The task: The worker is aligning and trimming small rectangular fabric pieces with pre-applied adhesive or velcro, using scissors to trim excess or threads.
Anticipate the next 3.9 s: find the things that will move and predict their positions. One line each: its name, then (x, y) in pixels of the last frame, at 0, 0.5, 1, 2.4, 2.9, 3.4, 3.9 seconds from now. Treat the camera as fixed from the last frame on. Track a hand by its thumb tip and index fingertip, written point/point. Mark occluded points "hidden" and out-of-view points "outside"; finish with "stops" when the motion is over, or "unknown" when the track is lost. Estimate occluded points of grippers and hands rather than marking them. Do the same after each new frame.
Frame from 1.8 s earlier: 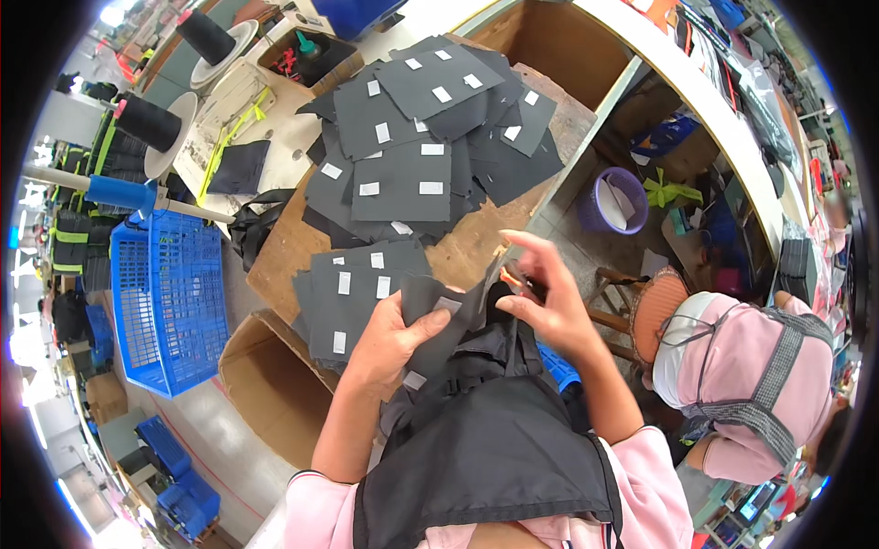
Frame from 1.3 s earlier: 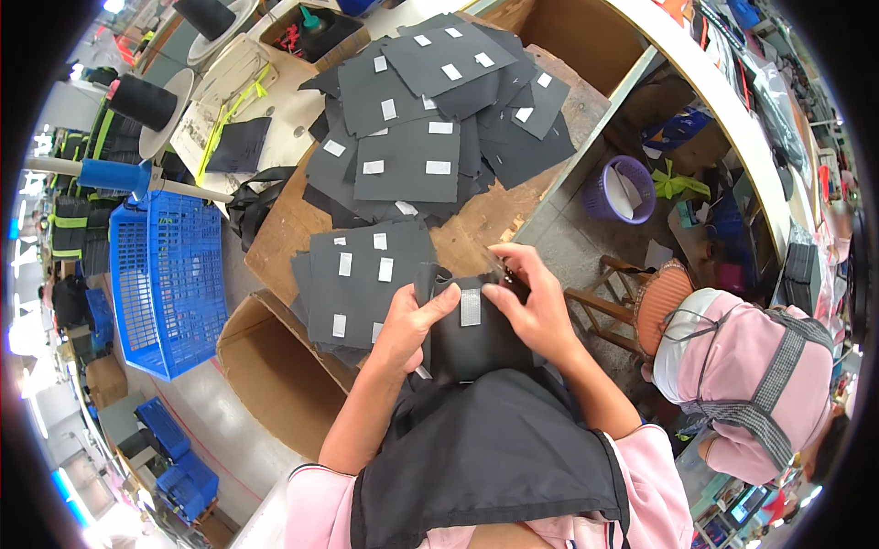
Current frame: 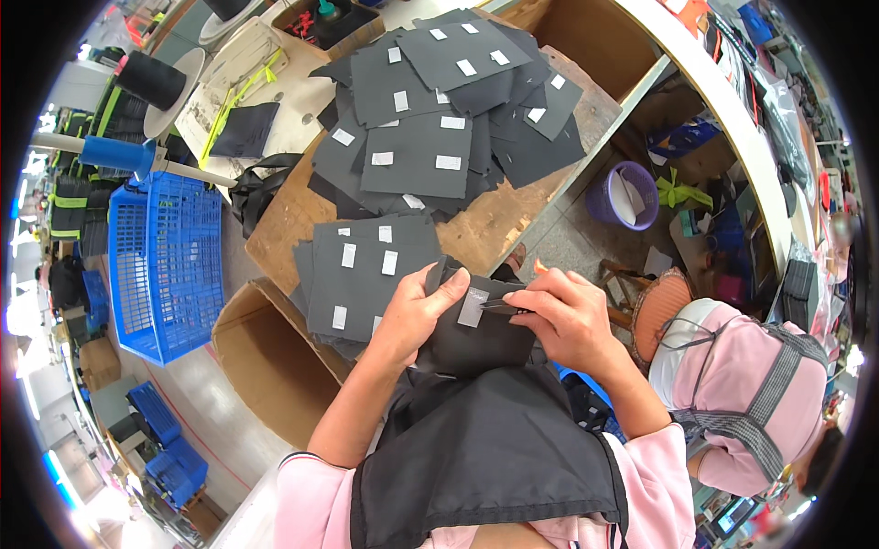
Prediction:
thread snips with orange tie: (514, 309) (523, 241) (474, 161) (495, 265) (493, 280) (498, 281) (492, 289)
dark gray fabric panel with velcro patches: (471, 327) (390, 301) (376, 278) (355, 289) stops
dark gray fabric panel with velcro patches: (418, 154) (418, 154) (405, 148) (433, 315) (432, 330) stops
left hand: (467, 267)/(468, 286) (365, 265)/(355, 255) (345, 234)/(315, 210) (440, 242)/(449, 238) (438, 258)/(453, 263) stops
right hand: (521, 318)/(518, 299) (513, 254)/(517, 231) (464, 166)/(474, 172) (494, 265)/(492, 243) (496, 291)/(500, 268) (500, 292)/(502, 271) (501, 297)/(505, 279)

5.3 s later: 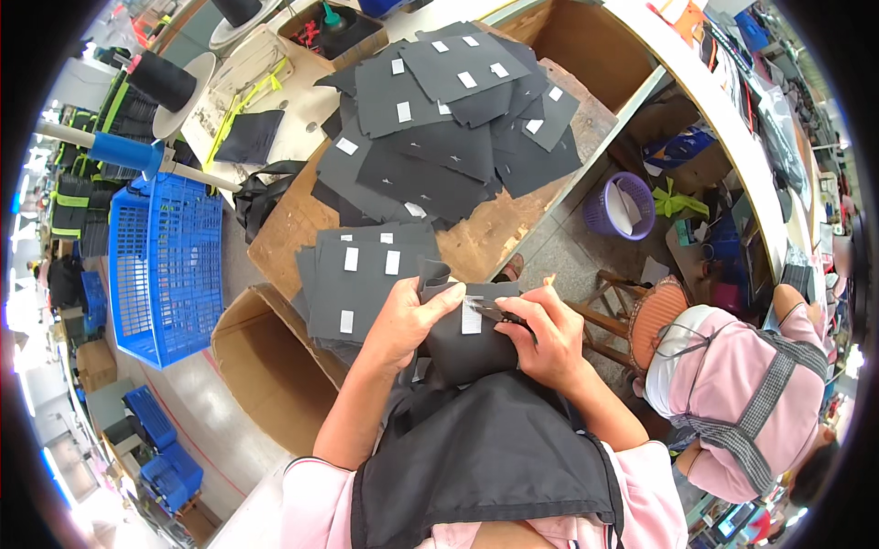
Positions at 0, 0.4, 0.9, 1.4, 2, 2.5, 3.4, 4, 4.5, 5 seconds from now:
thread snips with orange tie: (501, 314) (506, 319) (512, 301) (535, 297) (511, 293) (501, 316) (499, 317) (525, 292) (528, 322) (516, 310)
dark gray fabric panel with velcro patches: (470, 334) (466, 335) (465, 319) (450, 261) (459, 338) (451, 336) (456, 327) (460, 322) (474, 323) (476, 322)
left hand: (463, 286)/(464, 293) (462, 292)/(461, 298) (450, 279)/(450, 278) (380, 257)/(385, 249) (481, 329)/(478, 294) (474, 318)/(467, 285) unknown
right hand: (502, 326)/(506, 302) (505, 328)/(510, 306) (513, 312)/(519, 294) (515, 293)/(508, 288) (491, 307)/(489, 285) (494, 328)/(502, 301) (489, 325)/(499, 301) (507, 308)/(514, 301) (503, 324)/(523, 291) (507, 323)/(515, 302)

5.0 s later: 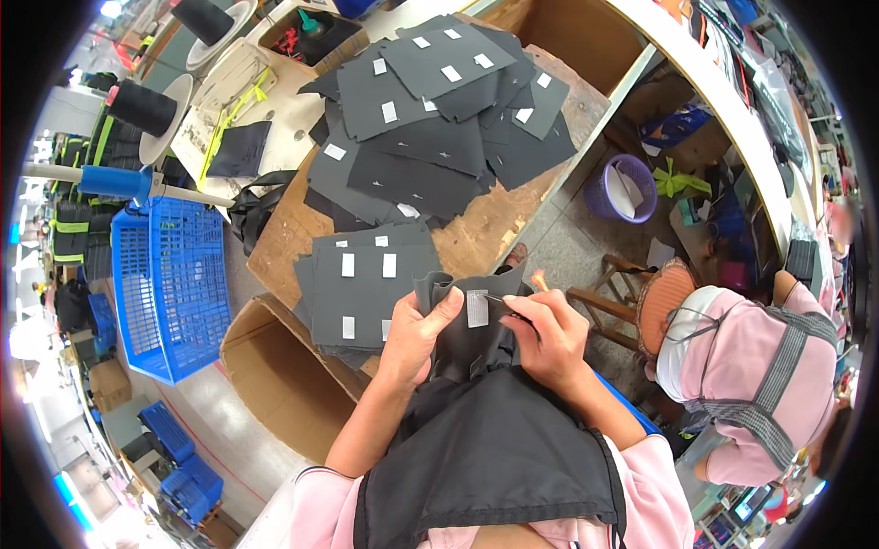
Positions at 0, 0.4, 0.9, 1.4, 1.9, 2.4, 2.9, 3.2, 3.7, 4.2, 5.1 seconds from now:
thread snips with orange tie: (514, 307) (528, 250) (446, 211) (508, 221) (552, 251) (497, 273) (492, 277) (519, 269) (516, 266) (502, 296) (510, 304)
dark gray fabric panel with velcro patches: (470, 325) (396, 303) (369, 296) (352, 301) stops
dark gray fabric panel with velcro patches: (411, 187) (411, 187) (411, 187) (431, 223) (471, 285) (447, 309) (448, 315) (452, 301) (453, 322) (458, 323) (459, 326)
left hand: (458, 289)/(464, 293) (373, 271)/(363, 263) (358, 261)/(327, 234) (405, 216)/(337, 157) (451, 268)/(450, 252) (454, 278)/(455, 262) (459, 286)/(462, 273) (453, 287)/(460, 273) (451, 273)/(456, 272) (446, 272)/(453, 277) (452, 277)/(463, 286)
right hand: (505, 321)/(511, 300) (513, 251)/(522, 231) (449, 214)/(444, 185) (498, 228)/(498, 216) (533, 265)/(545, 257) (491, 284)/(500, 255) (496, 284)/(501, 267) (502, 274)/(504, 240) (489, 280)/(500, 266) (503, 306)/(510, 284) (502, 313)/(509, 293)

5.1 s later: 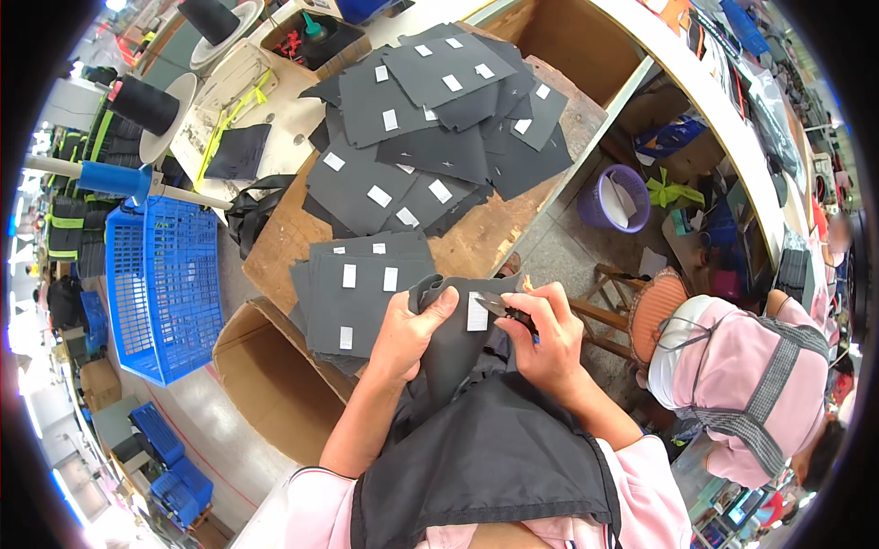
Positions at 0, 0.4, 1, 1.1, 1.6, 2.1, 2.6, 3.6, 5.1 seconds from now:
thread snips with orange tie: (508, 313) (520, 297) (517, 310) (503, 311) (526, 303) (504, 276) (509, 306) (517, 283) (508, 298)
dark gray fabric panel with velcro patches: (457, 334) (455, 330) (456, 337) (458, 336) (440, 265) (457, 327) (452, 329) (456, 320) (467, 338)
left hand: (452, 286)/(462, 295) (446, 288)/(453, 295) (451, 289)/(457, 304) (456, 288)/(462, 301) (373, 258)/(377, 242) (475, 321)/(469, 285) (466, 299)/(467, 289) (443, 291)/(447, 286) (464, 294)/(456, 310)
right hand: (500, 321)/(507, 302) (507, 305)/(519, 287) (508, 318)/(516, 300) (499, 318)/(505, 298) (501, 303)/(508, 320) (478, 302)/(480, 292) (502, 317)/(512, 288) (501, 302)/(500, 284) (528, 310)/(519, 295)

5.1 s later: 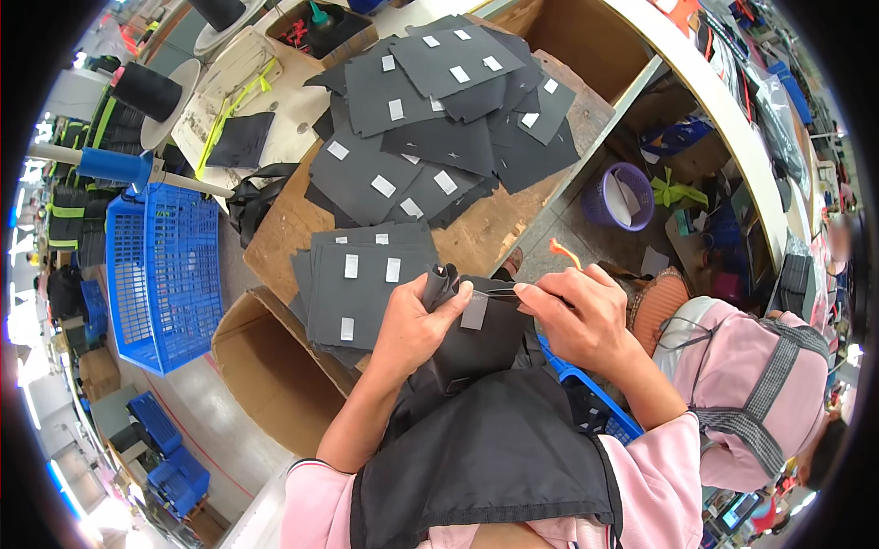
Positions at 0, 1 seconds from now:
thread snips with orange tie: (514, 292) (509, 310)
right hand: (534, 305)/(526, 289) (510, 325)/(510, 300)

